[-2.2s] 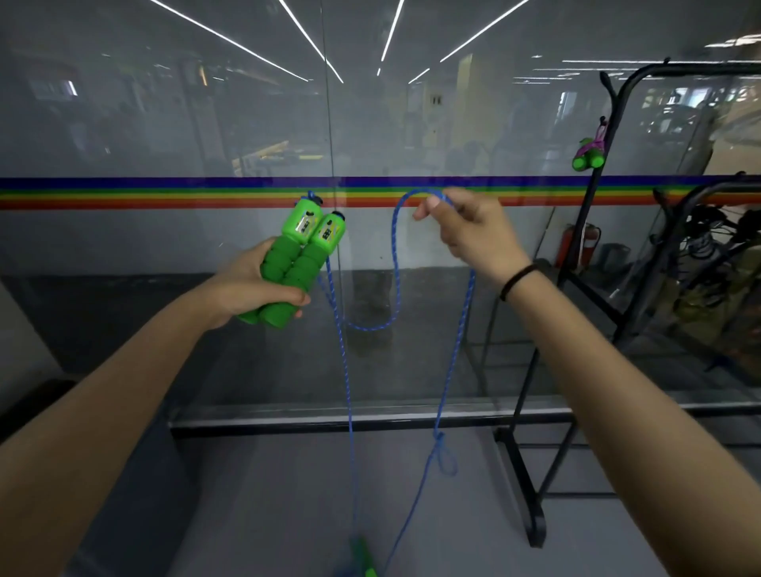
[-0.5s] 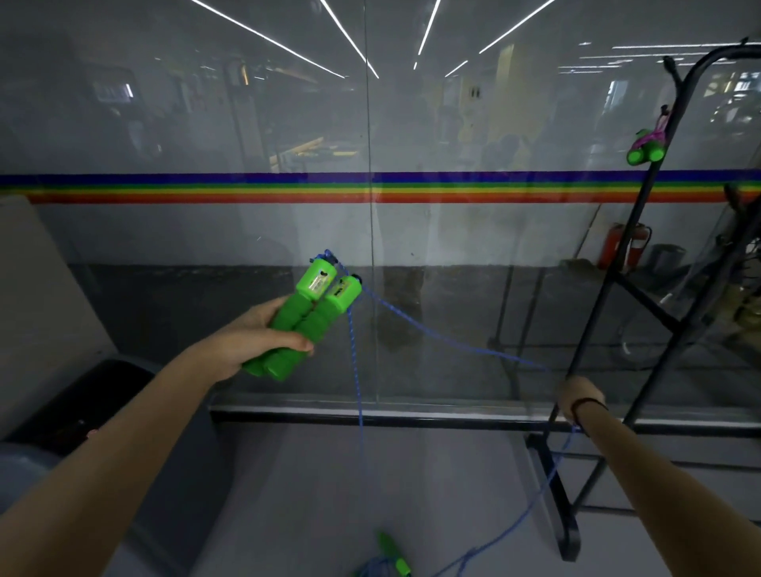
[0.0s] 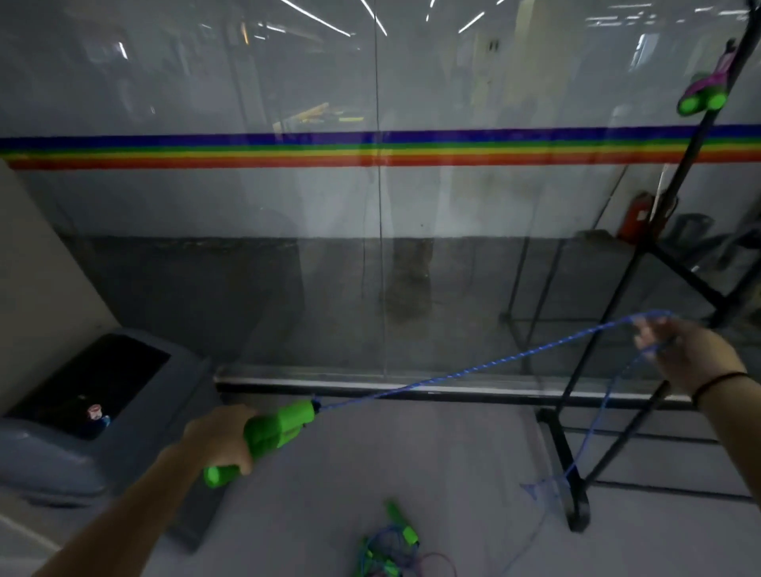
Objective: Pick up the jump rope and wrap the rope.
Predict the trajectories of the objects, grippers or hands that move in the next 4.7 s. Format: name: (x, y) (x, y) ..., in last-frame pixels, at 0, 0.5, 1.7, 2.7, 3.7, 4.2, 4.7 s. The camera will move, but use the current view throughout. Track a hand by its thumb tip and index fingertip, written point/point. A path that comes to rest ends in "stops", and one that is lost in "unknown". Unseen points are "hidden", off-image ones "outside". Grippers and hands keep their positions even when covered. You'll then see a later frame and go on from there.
blue jump rope with green handles: (279, 426) (348, 546) (393, 520) (415, 490) (416, 270) (394, 242) (382, 203)
blue jump rope with green handles: (348, 460) (377, 574) (377, 574) (377, 574) hidden hidden hidden
right hand: (654, 321)/(656, 320) (510, 389)/(504, 403) (434, 548)/(439, 553) (438, 515)/(444, 506) (548, 274)/(532, 307) (624, 365)/(640, 385) (518, 353)/(505, 354)

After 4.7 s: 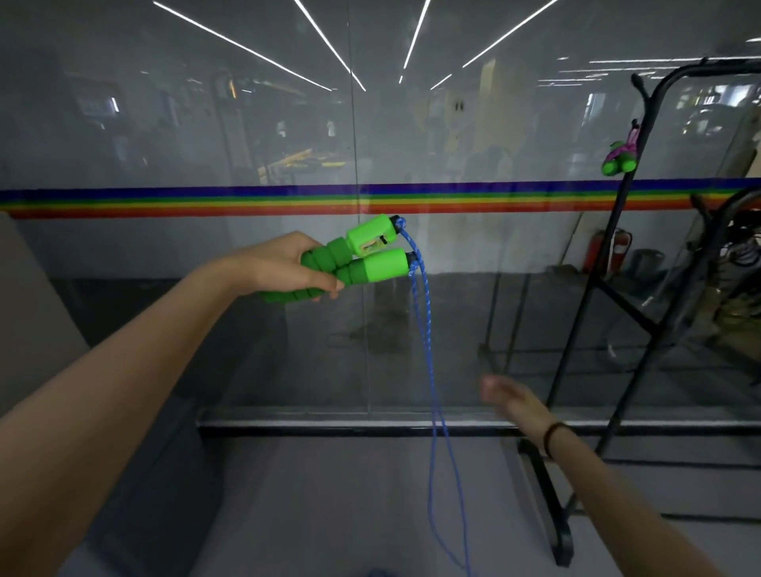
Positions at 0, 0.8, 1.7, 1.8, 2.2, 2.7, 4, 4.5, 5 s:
blue jump rope with green handles: (357, 258) (377, 266) (403, 271) (411, 290) (420, 349) (406, 267) (418, 322) (440, 298) (388, 254)
left hand: (345, 293)/(341, 290) (371, 291)/(365, 287) (395, 304)/(387, 285) (395, 322)/(389, 304) (391, 369)/(386, 346) (406, 309)/(400, 294) (401, 339)/(408, 307) (435, 339)/(439, 311) (389, 279)/(361, 256)
right hand: (478, 377)/(469, 379) (410, 381)/(413, 383) (407, 314)/(423, 328) (413, 326)/(423, 320) (416, 317)/(435, 316) (414, 307)/(419, 338) (418, 319)/(428, 327) (449, 286)/(448, 281) (408, 298)/(414, 319)

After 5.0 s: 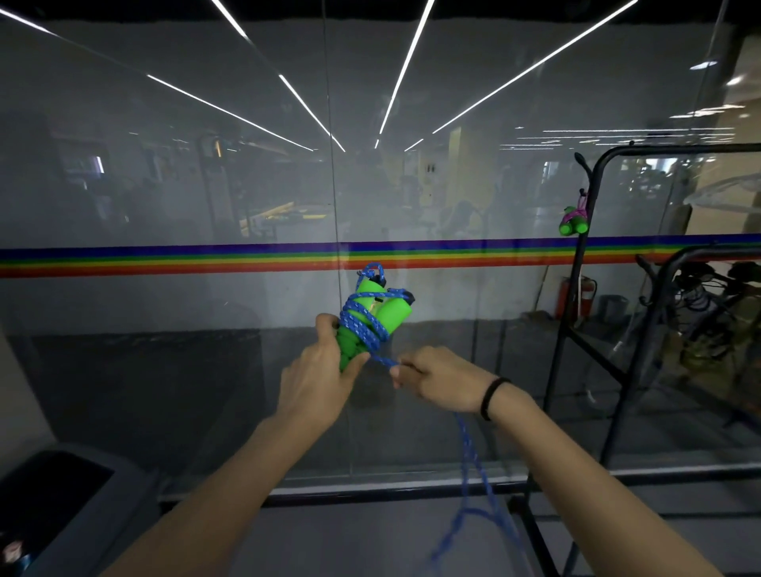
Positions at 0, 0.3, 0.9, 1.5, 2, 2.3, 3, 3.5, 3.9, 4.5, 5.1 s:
blue jump rope with green handles: (366, 321) (390, 410) (358, 335) (405, 449) (354, 344) (320, 349) (407, 429) (369, 340) (367, 346) (373, 345) (379, 334)
left hand: (368, 346)/(340, 323) (370, 418)/(381, 378) (370, 360)/(341, 332) (388, 468)/(388, 427) (371, 381)/(361, 373) (339, 377)/(318, 378) (379, 469)/(381, 439) (383, 371)/(390, 375) (376, 358)/(390, 368) (379, 374)/(381, 362) (405, 362)/(386, 333)
right hand: (387, 364)/(393, 385) (400, 364)/(415, 378) (396, 363)/(404, 387) (382, 408)/(384, 400) (395, 366)/(403, 392) (395, 385)/(414, 416) (382, 378)/(375, 382) (388, 354)/(399, 377) (398, 352)/(402, 348) (436, 327)/(433, 351) (405, 332)/(404, 332)

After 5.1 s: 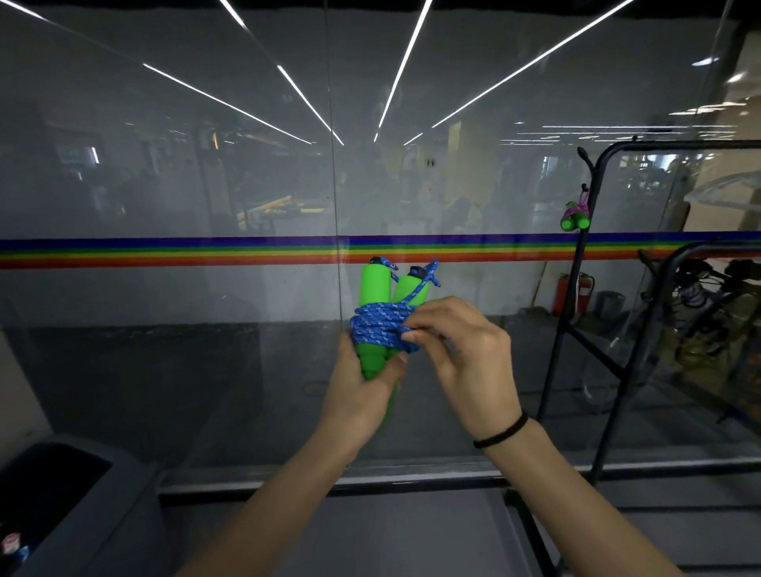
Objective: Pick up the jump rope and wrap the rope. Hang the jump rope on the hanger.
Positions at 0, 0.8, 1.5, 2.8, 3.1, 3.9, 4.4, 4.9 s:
blue jump rope with green handles: (383, 327) (377, 332) (371, 355) (372, 353) (376, 377) (408, 413) (472, 371) (537, 280)
left hand: (409, 355)/(389, 326) (388, 366)/(374, 339) (389, 391)/(379, 370) (383, 377)/(391, 392) (382, 403)/(407, 412) (441, 453)/(438, 429) (494, 375)/(473, 363) (527, 274)/(524, 271)
right hand: (409, 325)/(408, 325) (399, 357)/(399, 347) (402, 355)/(402, 345) (464, 302)/(463, 301) (417, 322)/(419, 320) (422, 361)/(418, 369) (480, 315)/(475, 318) (526, 244)/(523, 245)

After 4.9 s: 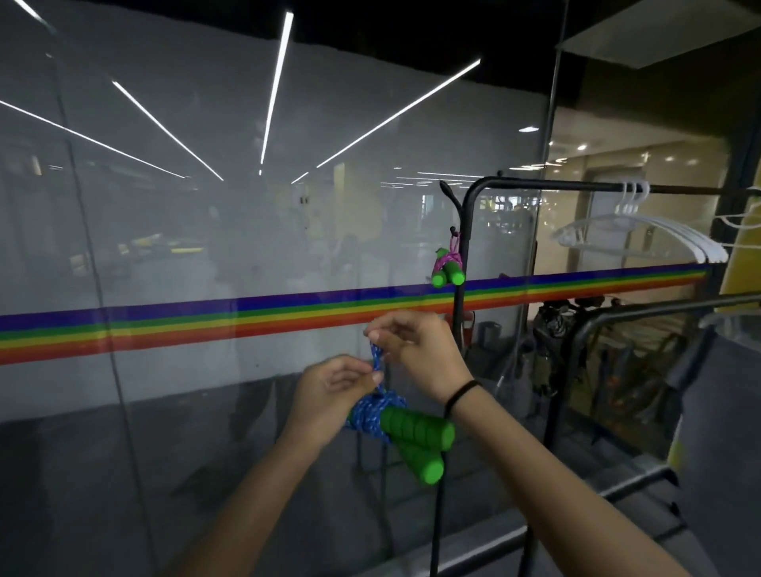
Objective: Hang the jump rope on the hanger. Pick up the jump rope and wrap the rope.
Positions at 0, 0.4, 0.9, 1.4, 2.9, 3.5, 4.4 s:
blue jump rope with green handles: (386, 422) (404, 312) (428, 210) (445, 246) (506, 400) hidden hidden
left hand: (380, 383)/(375, 378) (402, 281)/(400, 279) (421, 183)/(420, 180) (442, 218)/(441, 216) outside unknown
right hand: (372, 333)/(367, 334) (398, 265)/(411, 257) (442, 176)/(440, 172) (464, 210)/(467, 207) outside unknown

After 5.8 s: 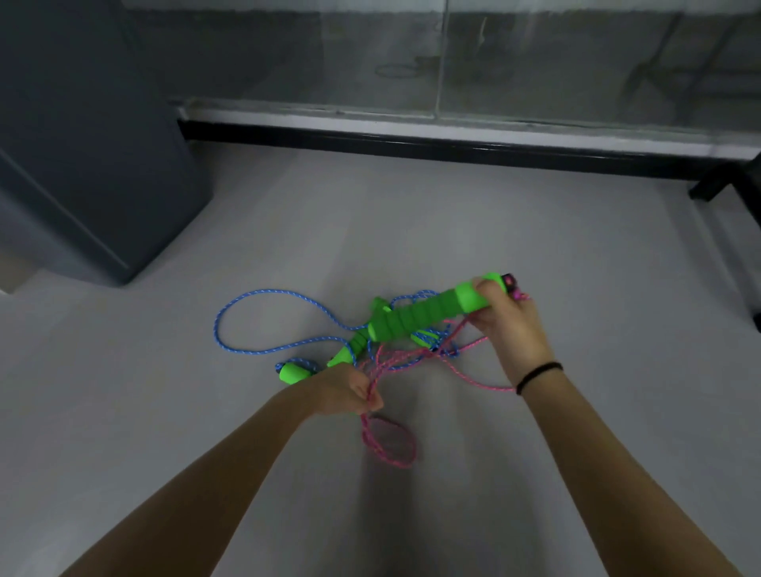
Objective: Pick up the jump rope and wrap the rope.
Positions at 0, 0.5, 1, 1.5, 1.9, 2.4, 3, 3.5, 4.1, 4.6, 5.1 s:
blue jump rope with green handles: (339, 339) (339, 339) (339, 339) (339, 339) (339, 339) (339, 339) (339, 339) (339, 339) (346, 349) (362, 361) (362, 361)
pink jump rope with green handles: (422, 339) (439, 322) (421, 334) (489, 322) (506, 269) (521, 290) (503, 337) (518, 318) (508, 336) (467, 320) (493, 326)
left hand: (381, 408)/(371, 407) (371, 304)/(388, 293) (424, 326)/(420, 301) (363, 389)/(364, 376) (493, 345)/(486, 297) (385, 422)/(386, 398) (427, 494)/(391, 494) (348, 357)/(350, 335) (359, 397)/(336, 385) (366, 329)/(357, 351) (389, 306)/(366, 290)
right hand: (468, 284)/(464, 291) (489, 215)/(485, 237) (424, 276)/(471, 279) (500, 242)/(507, 242) (467, 219)/(471, 205) (551, 164)/(563, 154) (468, 264)/(476, 262) (488, 229)/(492, 219) (483, 237)/(489, 234) (453, 235)/(457, 230) (491, 222)/(499, 206)

